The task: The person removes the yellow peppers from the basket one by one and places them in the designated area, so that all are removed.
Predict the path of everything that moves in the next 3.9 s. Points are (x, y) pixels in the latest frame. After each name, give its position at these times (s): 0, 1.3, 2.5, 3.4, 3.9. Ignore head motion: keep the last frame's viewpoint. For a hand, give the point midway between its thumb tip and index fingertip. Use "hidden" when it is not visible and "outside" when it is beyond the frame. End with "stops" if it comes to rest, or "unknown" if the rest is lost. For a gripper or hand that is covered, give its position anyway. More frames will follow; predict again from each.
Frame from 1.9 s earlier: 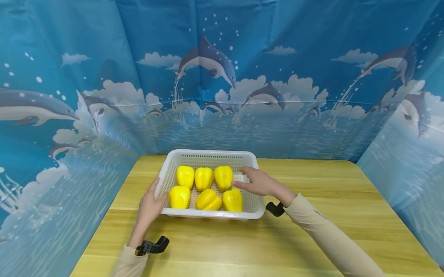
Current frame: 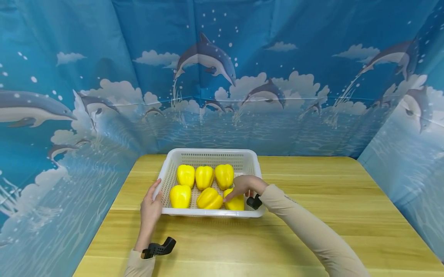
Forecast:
yellow bell pepper: (234, 200) (234, 197) (242, 171) (272, 158) (277, 163)
right hand: (235, 196) (237, 194) (249, 164) (281, 150) (285, 156)

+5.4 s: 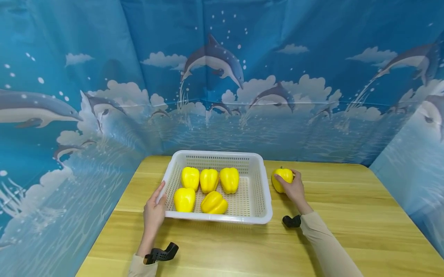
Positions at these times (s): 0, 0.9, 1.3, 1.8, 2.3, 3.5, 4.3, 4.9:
right hand: (291, 172) (291, 172) (291, 172) (295, 171) (296, 163) (254, 165) (238, 164) (236, 169)

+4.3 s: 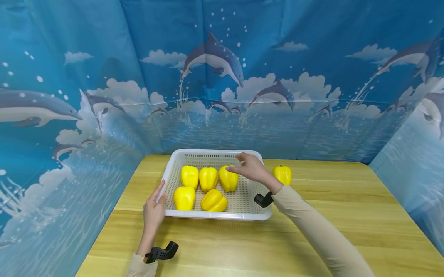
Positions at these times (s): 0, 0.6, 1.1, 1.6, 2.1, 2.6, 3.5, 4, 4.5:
yellow bell pepper: (228, 178) (228, 178) (228, 178) (228, 178) (228, 179) (230, 176) (231, 165) (243, 163) (269, 159)
right hand: (238, 163) (236, 168) (235, 174) (237, 172) (236, 173) (236, 172) (237, 160) (250, 156) (276, 153)

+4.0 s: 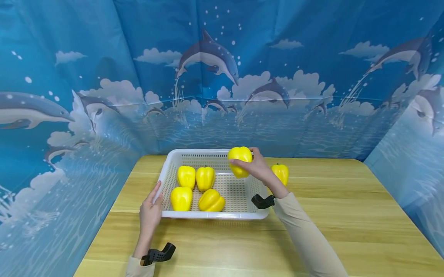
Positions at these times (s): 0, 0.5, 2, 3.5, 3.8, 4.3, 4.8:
yellow bell pepper: (240, 162) (265, 158) (302, 169) (299, 176) stops
right hand: (247, 155) (272, 151) (310, 164) (309, 171) (309, 171) (310, 171) (309, 159)

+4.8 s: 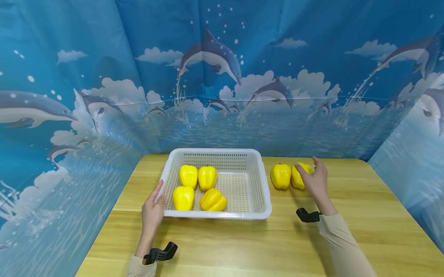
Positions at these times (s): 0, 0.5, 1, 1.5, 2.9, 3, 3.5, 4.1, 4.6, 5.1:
right hand: (312, 160) (282, 158) (247, 176) (229, 185) (223, 196) (222, 197) (221, 200) (224, 199) (226, 194) (227, 195)

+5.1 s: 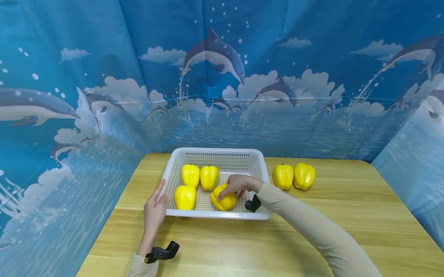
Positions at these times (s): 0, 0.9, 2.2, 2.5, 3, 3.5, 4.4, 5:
yellow bell pepper: (223, 198) (225, 190) (234, 172) (239, 170) (251, 163) (271, 159) (317, 162) (328, 167)
right hand: (229, 195) (232, 186) (240, 167) (246, 165) (258, 158) (279, 153) (327, 156) (338, 161)

